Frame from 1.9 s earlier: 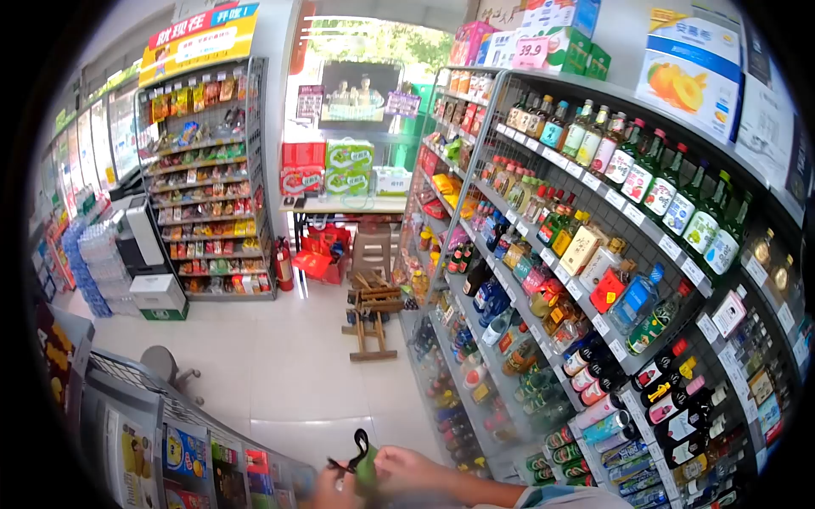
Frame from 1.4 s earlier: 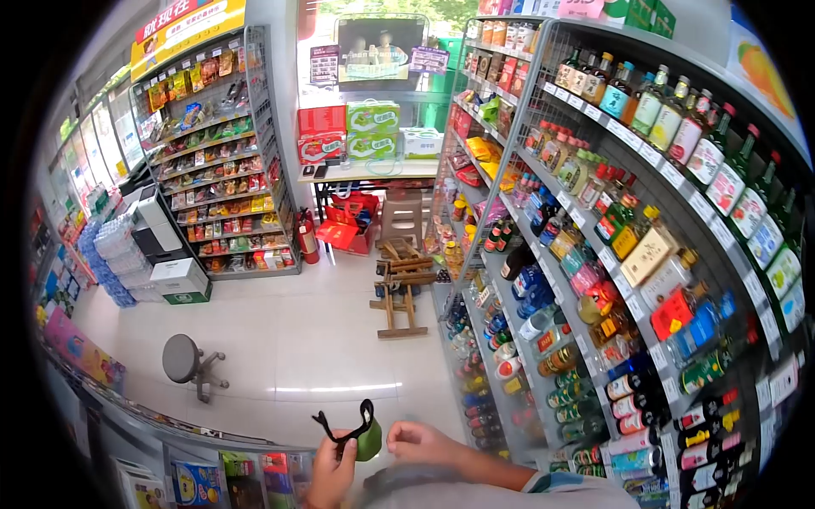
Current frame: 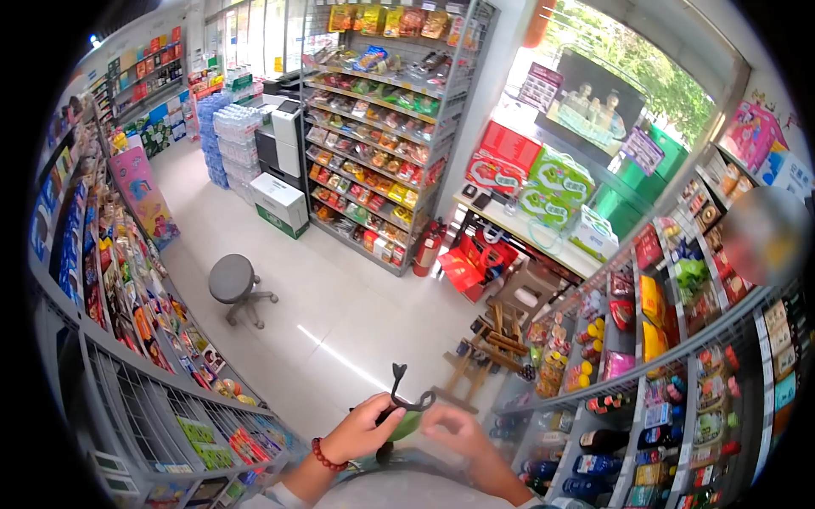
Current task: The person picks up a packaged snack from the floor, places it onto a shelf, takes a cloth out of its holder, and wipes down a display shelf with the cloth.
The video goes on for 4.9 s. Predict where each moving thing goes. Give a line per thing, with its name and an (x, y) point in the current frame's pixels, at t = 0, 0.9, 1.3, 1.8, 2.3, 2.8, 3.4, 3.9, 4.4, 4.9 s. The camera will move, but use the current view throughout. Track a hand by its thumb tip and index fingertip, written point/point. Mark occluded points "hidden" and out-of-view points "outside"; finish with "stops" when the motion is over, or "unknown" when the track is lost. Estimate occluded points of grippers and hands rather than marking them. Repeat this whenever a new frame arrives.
green cloth pouch with black drawstring: (402, 424) (300, 338) (326, 345) (333, 429) outside outside outside hidden hidden hidden
left hand: (402, 415)/(404, 408) (289, 334)/(290, 335) (310, 344)/(313, 349) (316, 437)/(319, 435) outside outside outside unknown
right hand: (426, 431)/(428, 430) (302, 319)/(301, 318) (314, 330)/(316, 325) (305, 404)/(304, 392) outside outside unknown

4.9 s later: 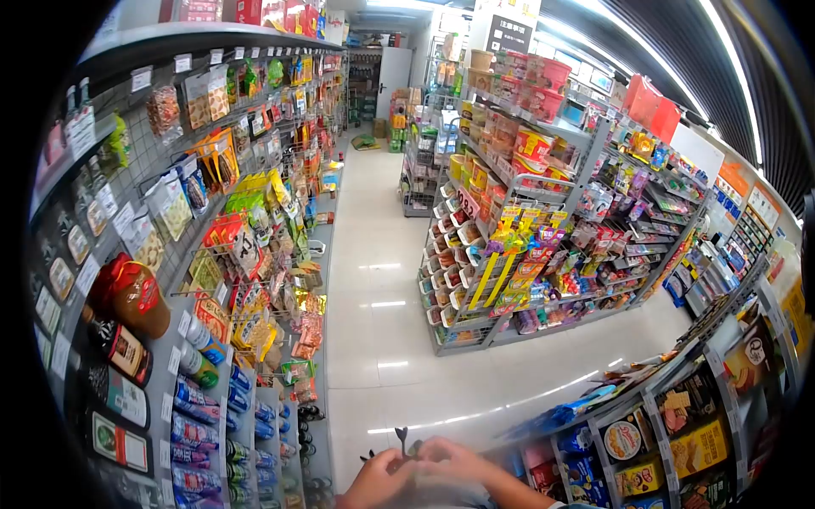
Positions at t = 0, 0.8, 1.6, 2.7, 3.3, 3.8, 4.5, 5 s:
green cloth pouch with black drawstring: (410, 468) (412, 360) (458, 307) (379, 242) (366, 208) (371, 168) (366, 145) (359, 139)
left hand: (413, 464)/(409, 461) (407, 349)/(403, 349) (455, 297)/(452, 298) (378, 233)/(374, 235) (366, 204)/(365, 207) (370, 164)/(368, 166) (365, 143)/(364, 144) (358, 139)/(356, 139)
right hand: (421, 463)/(421, 453) (415, 348)/(416, 346) (457, 300)/(457, 299) (384, 235)/(387, 236) (370, 203)/(371, 204) (371, 164)/(372, 169) (367, 142)/(367, 145) (359, 138)/(362, 140)

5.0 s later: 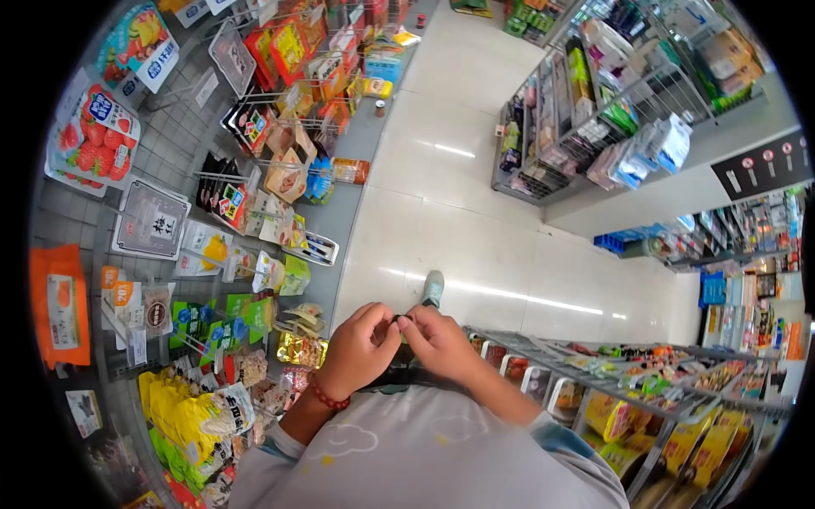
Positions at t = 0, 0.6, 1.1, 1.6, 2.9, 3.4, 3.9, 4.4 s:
green cloth pouch with black drawstring: (401, 344) (494, 244) (515, 177) (486, 84) outside outside outside outside
left hand: (397, 325)/(391, 327) (474, 211)/(478, 230) (494, 153)/(500, 169) (479, 60)/(484, 74) outside outside outside outside
right hand: (402, 322)/(413, 332) (494, 216)/(489, 232) (516, 161)/(515, 177) (485, 73)/(484, 86) outside/(507, 3) outside outside outside

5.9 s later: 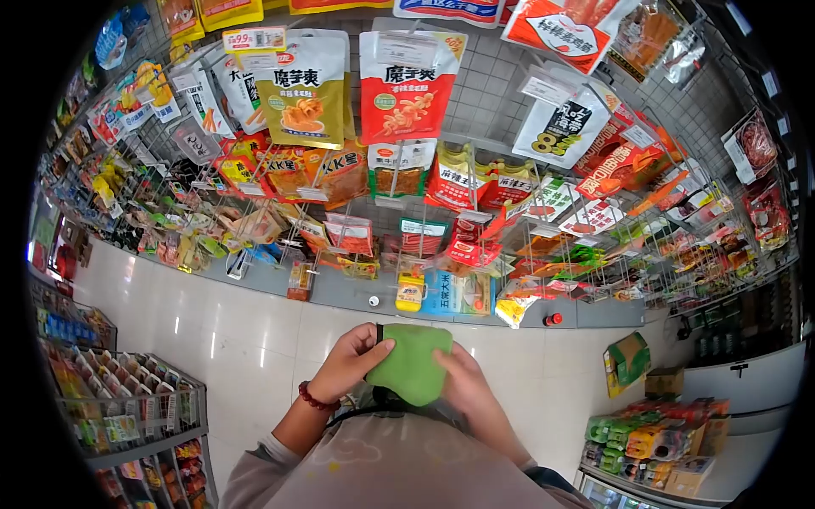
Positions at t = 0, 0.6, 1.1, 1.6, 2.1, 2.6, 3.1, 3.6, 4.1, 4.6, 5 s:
green cloth pouch with black drawstring: (411, 361) (387, 350) (380, 363) (355, 344) (239, 335) (159, 342) (128, 342) (100, 297) (114, 268) (100, 297) (93, 309)
left hand: (386, 345)/(392, 344) (356, 335)/(368, 322) (344, 337)/(360, 337) (321, 342)/(321, 308) (216, 343)/(233, 339) (162, 374)/(163, 359) (120, 349)/(123, 341) (91, 303)/(90, 304) (91, 263)/(95, 271) (77, 301)/(83, 301) (76, 313)/(80, 316)
right hand: (438, 351)/(427, 341) (417, 342)/(410, 323) (426, 348)/(408, 348) (379, 357)/(378, 338) (256, 339)/(258, 321) (164, 325)/(163, 314) (124, 325)/(124, 330) (105, 280)/(106, 281) (136, 249)/(129, 261) (117, 270)/(114, 282) (104, 284)/(104, 294)

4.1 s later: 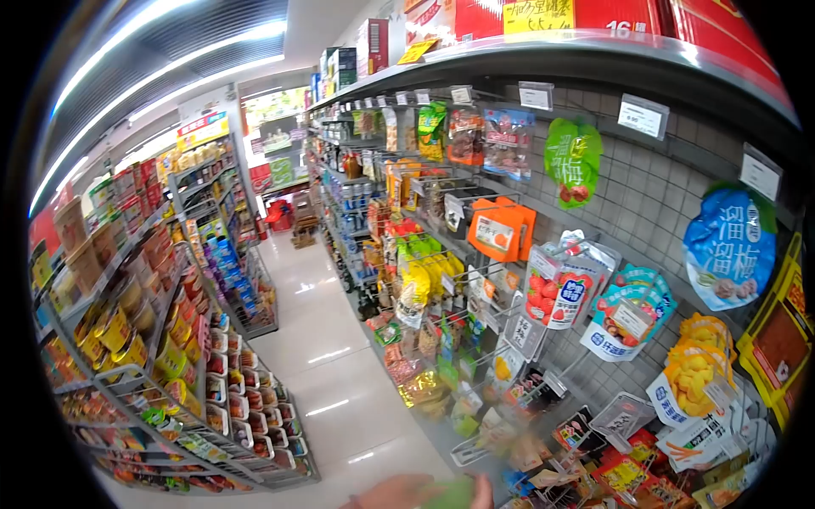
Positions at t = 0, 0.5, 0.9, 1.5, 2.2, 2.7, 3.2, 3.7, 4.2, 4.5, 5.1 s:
green cloth pouch with black drawstring: (451, 494) (384, 486) (354, 482) (346, 485) (344, 482) (342, 485) (344, 485) (345, 486) (345, 488) (344, 489) (322, 485)
left hand: (442, 491)/(433, 494) (345, 476)/(356, 481) (320, 471)/(324, 477) (318, 469)/(325, 476) (318, 477)/(325, 473) (315, 476)/(326, 473) (313, 476)/(324, 473) (318, 476)/(322, 475) (318, 479)/(314, 479) (317, 478)/(318, 478) (300, 475)/(303, 467)
right hand: (479, 475)/(455, 474) (426, 464)/(405, 465) (393, 463)/(377, 466) (379, 468)/(363, 469) (380, 467)/(362, 470) (377, 468)/(357, 472) (383, 468)/(362, 473) (381, 469)/(357, 473) (384, 471)/(360, 473) (382, 471)/(360, 474) (346, 469)/(337, 470)

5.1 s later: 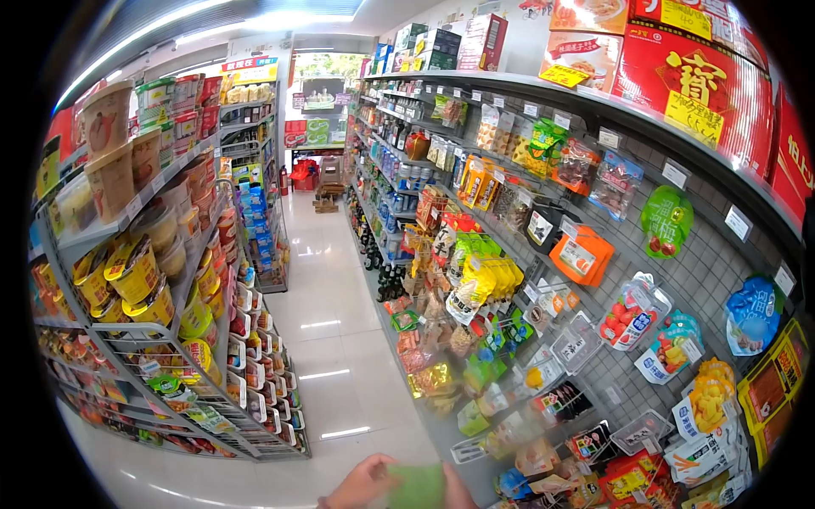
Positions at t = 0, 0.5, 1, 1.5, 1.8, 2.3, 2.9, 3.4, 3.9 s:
green cloth pouch with black drawstring: (416, 485) (333, 457) (341, 374) (378, 324) (384, 304) (381, 296) (369, 293) (364, 287) (368, 287)
left hand: (397, 476)/(398, 466) (304, 444)/(303, 433) (338, 391)/(339, 387) (373, 326)/(372, 326) (386, 304)/(384, 306) (377, 290)/(378, 292) (368, 298)/(365, 298) (354, 285)/(360, 289) (356, 283)/(362, 286)
right hand: (442, 466)/(425, 466) (361, 454)/(365, 446) (343, 389)/(344, 386) (376, 320)/(377, 323) (386, 306)/(384, 308) (384, 299)/(385, 299) (376, 292)/(370, 292) (367, 289)/(363, 281) (366, 289)/(363, 280)

